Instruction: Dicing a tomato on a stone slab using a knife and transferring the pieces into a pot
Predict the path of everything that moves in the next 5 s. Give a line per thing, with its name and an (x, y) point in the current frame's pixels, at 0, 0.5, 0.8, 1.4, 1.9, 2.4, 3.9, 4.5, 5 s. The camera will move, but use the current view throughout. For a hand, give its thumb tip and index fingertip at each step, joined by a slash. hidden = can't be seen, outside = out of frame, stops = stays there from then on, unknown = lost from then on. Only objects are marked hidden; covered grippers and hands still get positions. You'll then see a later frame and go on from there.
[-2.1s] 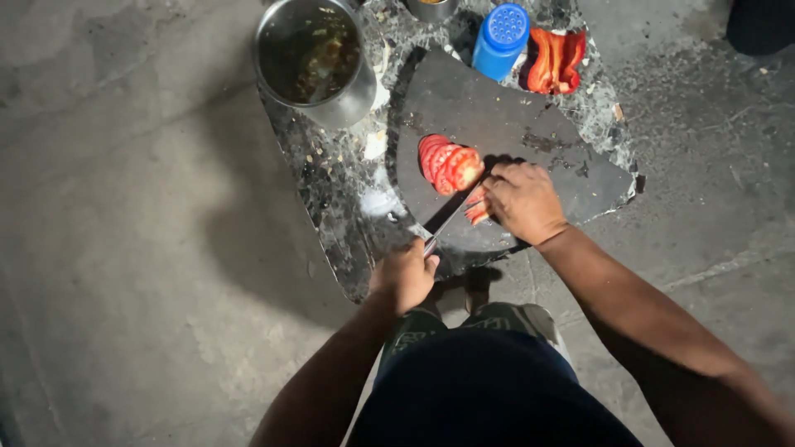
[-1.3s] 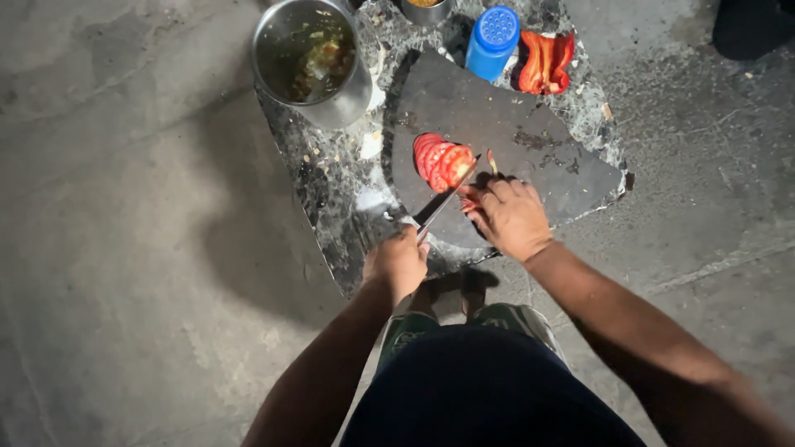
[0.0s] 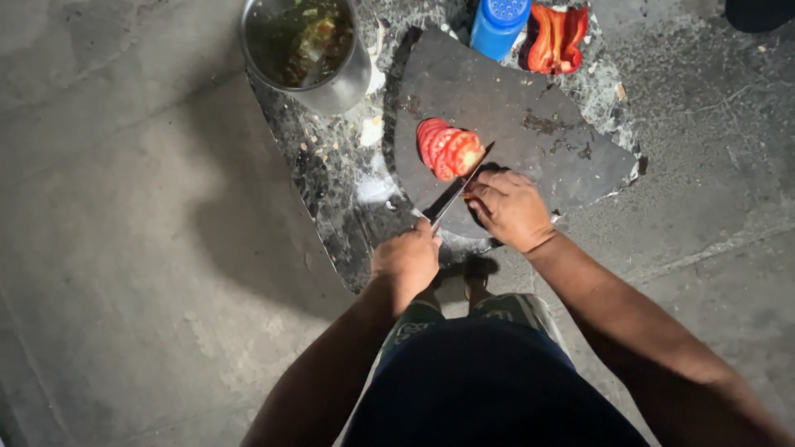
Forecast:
kitchen knife: (457, 194) (450, 215) (459, 193) (456, 223) (473, 210) (473, 209) (483, 208) (486, 197) (486, 209)
bunch of tomato strips: (473, 196) (472, 196) (474, 192) (474, 193) (476, 196) (476, 194) (479, 190) (480, 190) (484, 182)
left hand: (438, 247)/(423, 234) (435, 253)/(421, 252) (442, 253)/(422, 242) (448, 271)/(428, 262) (451, 248)/(439, 249) (453, 258)/(433, 244) (448, 239)/(438, 242) (465, 248)/(447, 238) (463, 255)/(446, 245)
right hand: (467, 204)/(472, 192) (468, 202)/(474, 196) (468, 203)/(471, 196) (476, 204)/(480, 198) (481, 206)/(483, 200) (483, 208)/(487, 205) (490, 205)/(494, 204) (494, 210)/(502, 210) (498, 212)/(501, 212)

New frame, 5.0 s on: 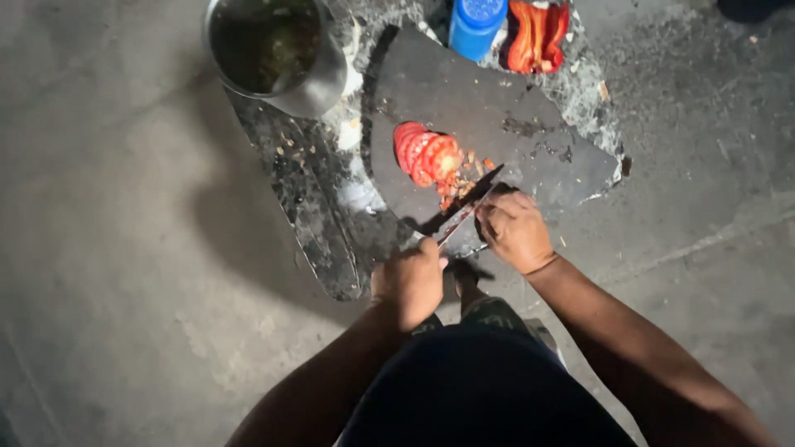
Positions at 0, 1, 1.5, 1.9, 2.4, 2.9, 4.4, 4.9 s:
kitchen knife: (465, 216) (473, 199) (454, 197) (467, 200) (358, 236) (350, 255) (425, 198) (443, 217)
bunch of tomato strips: (465, 187) (463, 188) (461, 188) (445, 202) (445, 202) (445, 202) (452, 177) (448, 175)
tomato slices with pale end piece: (443, 158) (443, 158) (443, 158) (443, 158) (438, 162) (439, 179) (488, 218) (488, 218)
left hand: (442, 264)/(424, 253) (442, 254)/(435, 244) (428, 240)/(414, 228) (431, 234)/(427, 228) (328, 299)/(311, 287) (340, 302)/(325, 291) (410, 253)/(394, 245) (431, 259)/(411, 251)
right hand: (478, 218)/(482, 218) (487, 229)/(493, 225) (486, 221)/(487, 216) (440, 208)/(447, 204) (441, 178)/(423, 148) (438, 184)/(445, 170) (474, 182)/(470, 164) (469, 187)/(474, 172)

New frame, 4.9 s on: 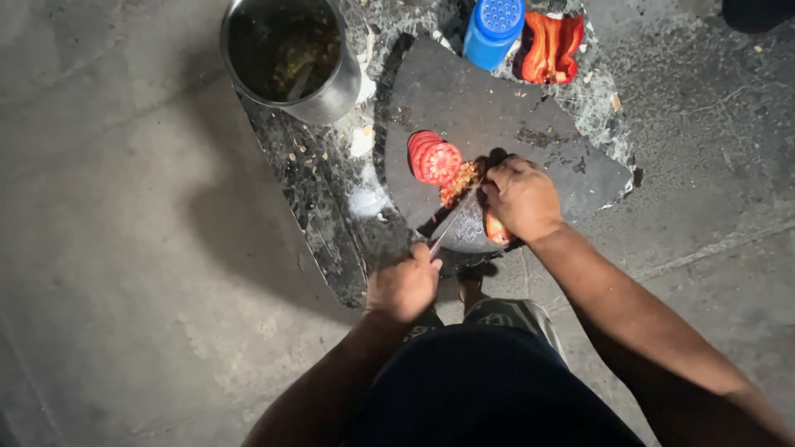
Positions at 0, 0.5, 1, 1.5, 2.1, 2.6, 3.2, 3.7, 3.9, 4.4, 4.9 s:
kitchen knife: (453, 221) (451, 214) (459, 216) (467, 213) (457, 210) (456, 224) (456, 210) (451, 236) (468, 211) (453, 236) (457, 241)
tomato slices with pale end piece: (499, 223) (499, 223) (499, 223) (502, 220) (479, 209) (475, 212) (472, 212) (473, 207) (477, 209) (474, 212) (478, 207)
left hand: (442, 263)/(421, 255) (438, 260)/(420, 256) (444, 262)/(423, 251) (444, 259)/(425, 246) (439, 263)/(419, 249) (434, 272)/(414, 259) (440, 256)/(417, 246) (451, 254)/(435, 243) (446, 263)/(427, 249) (437, 283)/(416, 270) (428, 270)/(421, 271)
right hand: (480, 191)/(485, 176) (485, 188)/(486, 177) (487, 186)/(487, 179) (509, 251)/(508, 193) (467, 236)/(493, 196) (478, 226)/(484, 218) (477, 227)/(487, 221) (478, 225)/(483, 215) (480, 224)/(488, 216) (482, 231)/(486, 219) (484, 229)/(486, 219)

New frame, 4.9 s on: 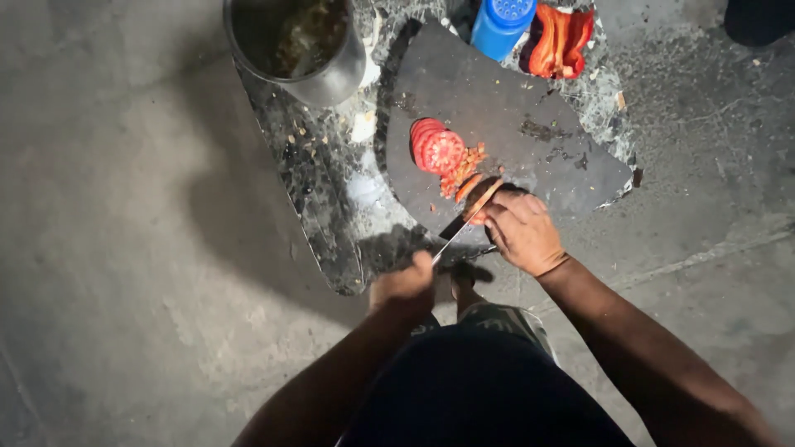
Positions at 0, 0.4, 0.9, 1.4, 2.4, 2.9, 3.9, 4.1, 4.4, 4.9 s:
kitchen knife: (457, 231) (488, 200) (458, 239) (453, 246) (439, 228) (459, 209) (452, 221) (461, 220) (478, 201) (489, 190)
left hand: (426, 260)/(420, 260) (459, 258)/(444, 244) (433, 283)/(418, 264) (424, 288)/(414, 278) (425, 280)/(404, 271) (437, 260)/(423, 251) (438, 257)/(424, 250) (442, 261)/(426, 254) (453, 251)/(442, 243) (462, 247)/(450, 243)
right hand: (485, 220)/(487, 210) (486, 220)/(490, 212) (490, 218)/(491, 213) (490, 220)/(492, 214) (478, 219)/(487, 181) (473, 215)/(480, 197) (478, 212)/(486, 199) stops

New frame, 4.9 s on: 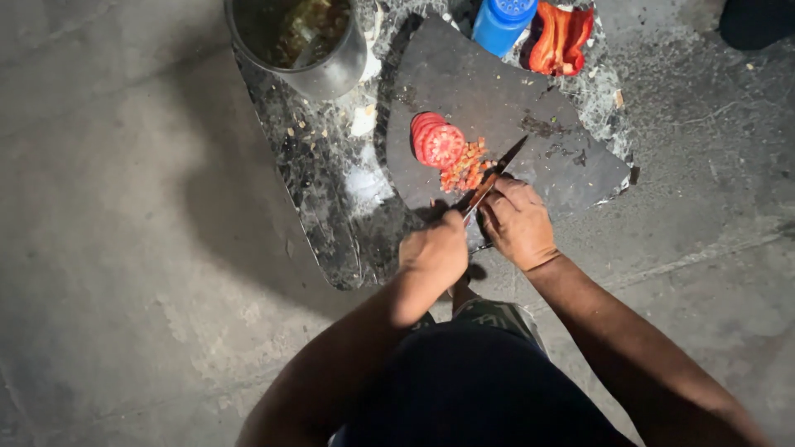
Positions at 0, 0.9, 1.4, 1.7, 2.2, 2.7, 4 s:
kitchen knife: (488, 186) (465, 216) (472, 195) (453, 220) (479, 193) (476, 199) (479, 209)
left hand: (460, 243)/(449, 239) (450, 250)/(433, 240) (445, 251)/(431, 243) (419, 248)/(418, 253) (449, 245)/(439, 233) (449, 254)/(437, 244) (454, 259)/(437, 247)

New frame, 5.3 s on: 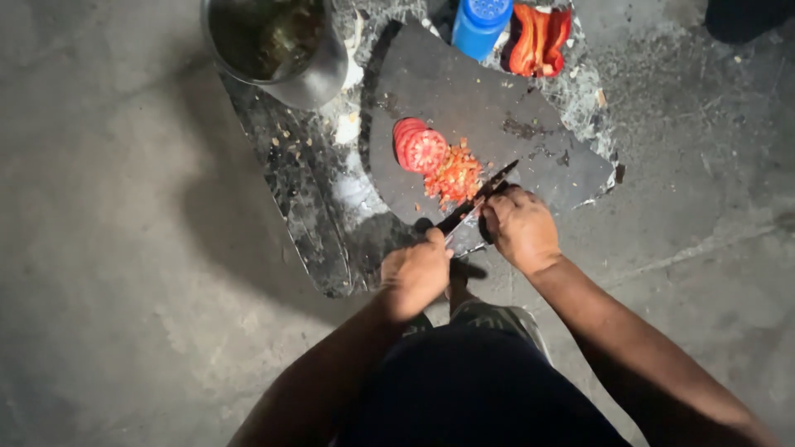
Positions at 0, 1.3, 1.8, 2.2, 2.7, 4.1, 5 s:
kitchen knife: (473, 209) (461, 202) (348, 244) (338, 246) (357, 251) (438, 206) (454, 204)
tomato slices with pale end piece: (462, 184) (450, 175) (439, 182) stops
stack of round tomato slices: (425, 149) (425, 149) (425, 149) (424, 148) (454, 143) (471, 204) (471, 205)
left hand: (447, 252)/(430, 240) (419, 246)/(418, 236) (324, 299)/(305, 295) (313, 298)/(301, 298) (333, 289)/(319, 288) (420, 257)/(402, 249) (429, 250)/(407, 234)
right hand: (483, 212)/(490, 199) (447, 215)/(438, 204) (436, 176)/(424, 147) (435, 168)/(412, 128) (448, 160)/(455, 141) (475, 221)/(472, 204) (478, 222)/(481, 215)

